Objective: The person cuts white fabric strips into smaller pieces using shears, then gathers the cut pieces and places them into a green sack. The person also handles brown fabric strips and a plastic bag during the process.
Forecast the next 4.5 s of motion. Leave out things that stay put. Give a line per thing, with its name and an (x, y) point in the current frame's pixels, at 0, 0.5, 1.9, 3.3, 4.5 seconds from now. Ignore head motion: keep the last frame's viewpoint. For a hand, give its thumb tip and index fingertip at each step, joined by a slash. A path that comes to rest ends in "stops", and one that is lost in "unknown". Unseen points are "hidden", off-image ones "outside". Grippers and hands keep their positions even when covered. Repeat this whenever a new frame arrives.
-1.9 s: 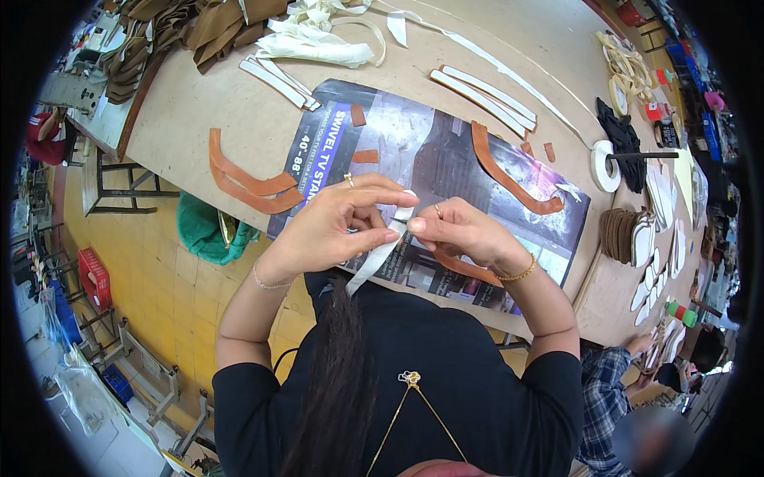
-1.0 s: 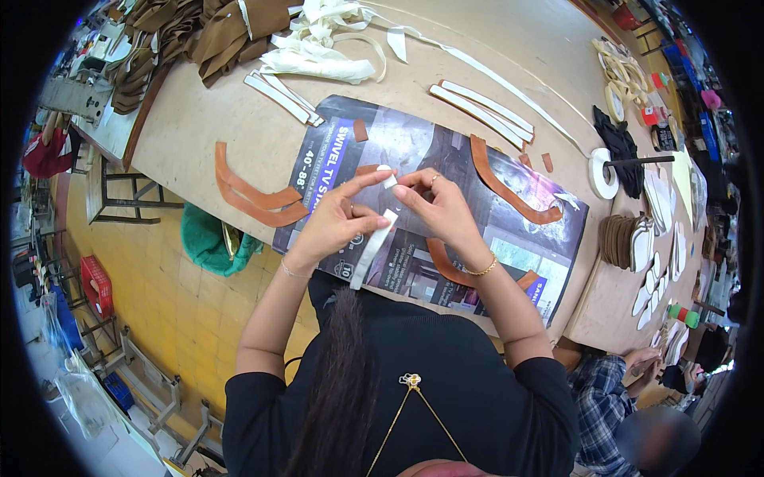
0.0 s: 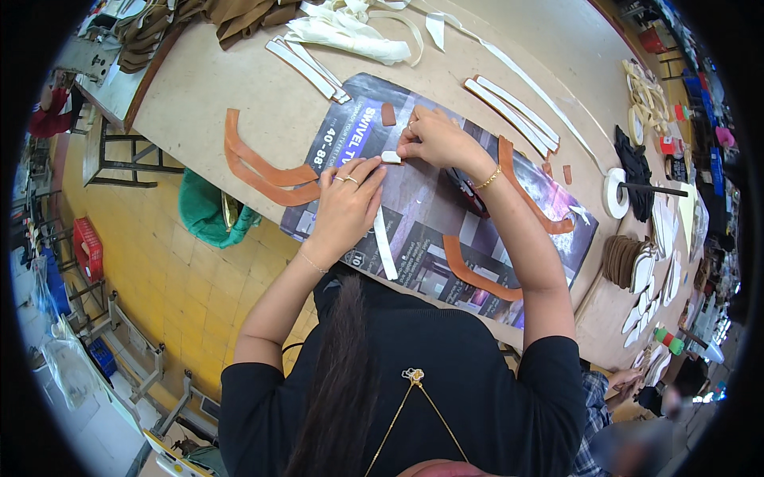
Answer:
small white tape piece: (390, 156) (389, 151) (410, 168) (403, 192) (404, 201)
left hand: (378, 191)/(383, 172) (378, 188)/(381, 173) (405, 204)/(412, 159) (397, 211)/(397, 198) (397, 209)/(400, 198)
right hand: (402, 156)/(405, 153) (404, 154)/(406, 151) (415, 187)/(421, 174) (411, 204)/(409, 197) (409, 212)/(415, 208)

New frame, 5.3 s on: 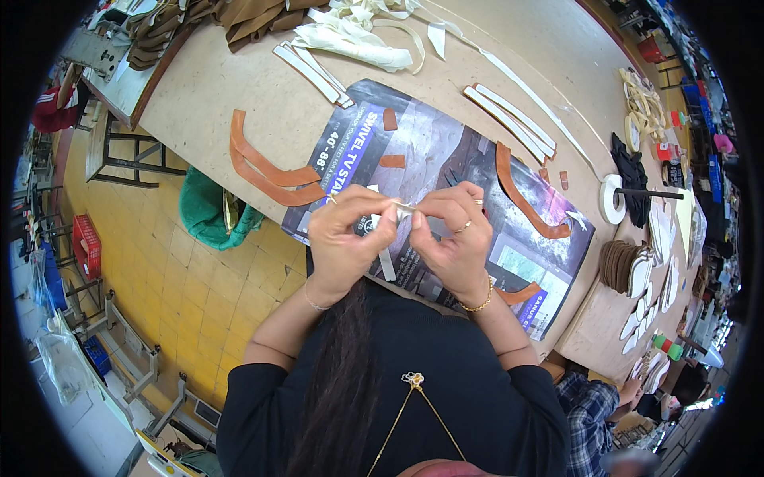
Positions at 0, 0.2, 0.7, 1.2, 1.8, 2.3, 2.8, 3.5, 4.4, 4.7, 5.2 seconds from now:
small white tape piece: (403, 210) (404, 208) (408, 203) (408, 225) (419, 169) (389, 160) (387, 172) (402, 158) (392, 161) stops
small white tape piece: hidden hidden hidden hidden (366, 193) (386, 201) (407, 210) stops
left hand: (392, 211)/(394, 201) (388, 204)/(394, 198) (401, 214)/(403, 205) (386, 205)/(384, 211) (361, 181)/(360, 178) (367, 183)/(370, 178) (381, 188)/(383, 168) (379, 191)/(378, 172) (379, 204)/(381, 191) (378, 206)/(382, 196) (382, 200)/(394, 173)
right hand: (412, 213)/(420, 212) (415, 214)/(423, 212) (408, 214)/(416, 213) (409, 227)/(414, 224) (428, 172)/(423, 179) (401, 164)/(405, 161) (397, 178)/(397, 183) (410, 158)/(410, 167) (403, 163)/(401, 171) (402, 164)/(401, 172) (419, 175)/(420, 173)

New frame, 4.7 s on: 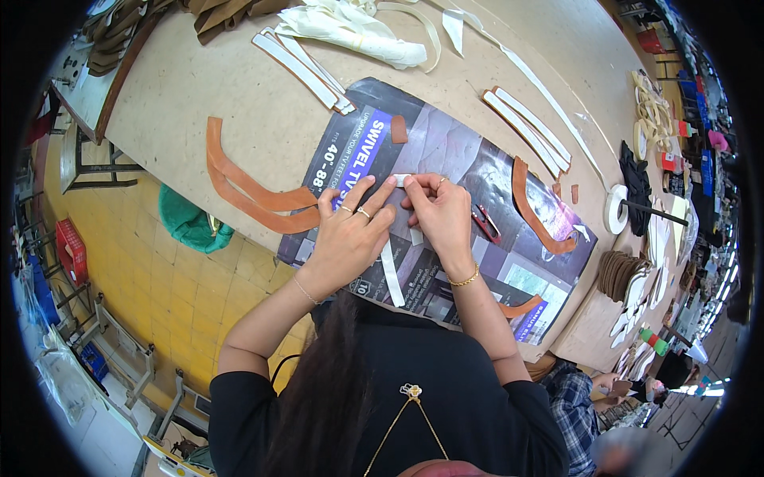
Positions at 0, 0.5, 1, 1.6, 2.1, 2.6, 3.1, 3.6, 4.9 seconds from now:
small white tape piece: (417, 235) (417, 235) (417, 235) (417, 235) (417, 235) (416, 240) (439, 245) (455, 254) (434, 263)
left hand: (382, 225)/(387, 215) (385, 218)/(400, 191) (388, 215)/(402, 182) (371, 216)/(385, 199) (372, 208)/(388, 180) (392, 237)/(390, 211) (420, 252)/(426, 238) (430, 267)/(451, 264) (424, 271)/(424, 263)
right hand: (409, 178)/(405, 185) (428, 191)/(428, 187) (425, 209)/(418, 182) (424, 207)/(407, 175) (432, 219)/(422, 195) (423, 237)/(422, 219) (458, 244)/(468, 220) (457, 266)/(458, 258) (440, 268)/(447, 268)

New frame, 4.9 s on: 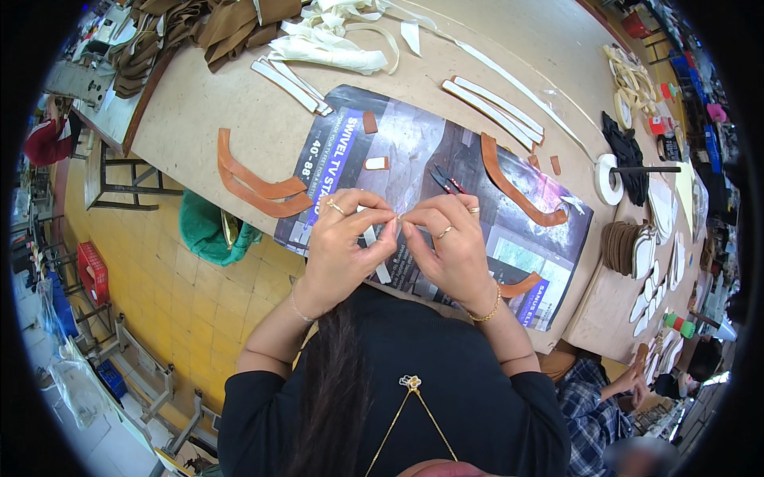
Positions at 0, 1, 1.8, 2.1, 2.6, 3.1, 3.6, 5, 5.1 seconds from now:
small white tape piece: (399, 219) (407, 210) (402, 220) (463, 198) (468, 196) (458, 189) (462, 175) (388, 140) (387, 140)
small white tape piece: hidden hidden hidden (354, 203) (419, 201) stops
small brown leather tab: (369, 122) (369, 122) (369, 122) (369, 122) (369, 122) (369, 126) (369, 128) (379, 135) (380, 135)
left hand: (393, 230)/(390, 222) (387, 211)/(385, 206) (404, 228)/(394, 229) (348, 196)/(353, 200) (405, 198)/(395, 193) (372, 118)/(372, 119) (372, 120)/(366, 118) (362, 168)/(378, 144) (359, 169)/(377, 147)
right hand: (406, 226)/(411, 223) (423, 212)/(429, 214) (404, 227)/(411, 224) (469, 195)/(469, 198) (465, 194)/(469, 199) (455, 193)/(461, 198) (459, 181)/(464, 167) (393, 136)/(407, 128) (393, 136)/(406, 127)

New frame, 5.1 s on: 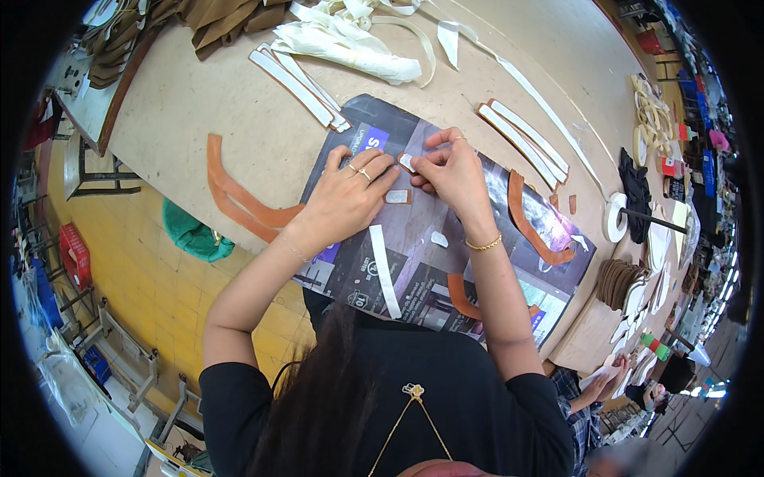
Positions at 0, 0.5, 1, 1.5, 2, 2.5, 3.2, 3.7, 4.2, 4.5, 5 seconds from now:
small white tape piece: (396, 197) (396, 197) (396, 197) (396, 197) (396, 197) (398, 195) (397, 200) (396, 204) (393, 203) (392, 207) (296, 87)
small white tape piece: (407, 162) (410, 165) (412, 163) (412, 165) (408, 161) (414, 173) (403, 185) (394, 193) (397, 192) (365, 147) (309, 77)
small brown leather tab: (400, 197) (400, 197) (400, 197) (400, 197) (400, 197) (403, 197) (399, 202) (396, 206) (393, 205) (392, 208) (295, 89)
small brown leather tab: (401, 157) (410, 164) (419, 170) (417, 168) (415, 165) (419, 174) (426, 174) (398, 194) (399, 192) (366, 147) (310, 76)
left hand: (374, 193)/(396, 171) (377, 193)/(390, 183) (382, 185)/(412, 161) (392, 198)/(416, 167) (399, 164)/(399, 143) (400, 171)/(396, 151) (409, 176)/(410, 164) (356, 190)/(348, 186) (346, 240)/(347, 234) (336, 235)/(339, 232) (340, 239)/(342, 238)
right hand: (415, 159)/(429, 148) (415, 160)/(430, 149) (444, 191)/(445, 178) (460, 214)/(458, 203) (467, 225)/(466, 214) (465, 237)/(465, 230) (430, 185)/(430, 166) (403, 200)/(406, 191) (404, 199)/(409, 185) (403, 203)/(408, 193) (313, 86)/(322, 72)

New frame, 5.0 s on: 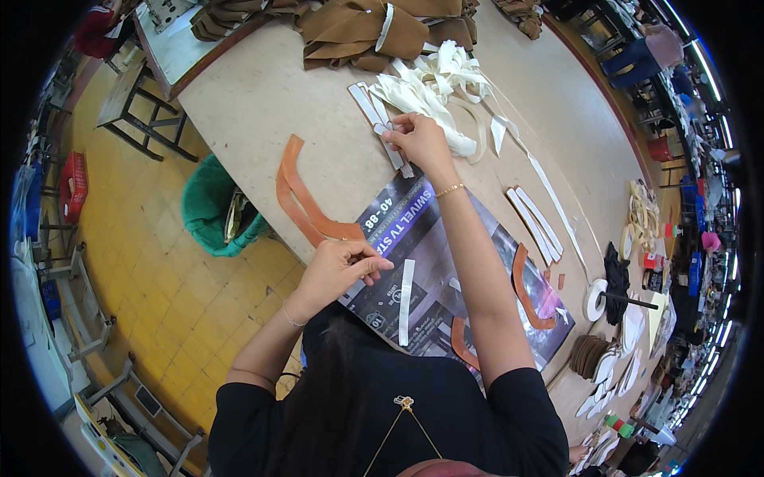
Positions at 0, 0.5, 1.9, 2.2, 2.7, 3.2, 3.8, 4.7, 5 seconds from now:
small white tape piece: (455, 284) (455, 284) (548, 333) (550, 327) (491, 252) (460, 224) (463, 226) stops
small brown leather tab: (561, 281) (561, 281) hidden (565, 272) (464, 223) hidden hidden (467, 221) (471, 234)
left hand: (383, 260)/(382, 261) (410, 266)/(412, 248) (546, 276)/(552, 271) (558, 274)/(562, 271) (461, 224)/(461, 211) (443, 247)/(455, 228) (439, 249)/(451, 240) (441, 247)/(463, 235) (444, 243)/(470, 227)
right hand: (390, 134)/(398, 125) (474, 270)/(476, 261) (550, 338)/(549, 330) (551, 330)/(549, 324) (499, 255)/(495, 253) (466, 224)/(466, 228) (467, 223)/(467, 230) (489, 235)/(488, 236) (485, 250)/(484, 241)

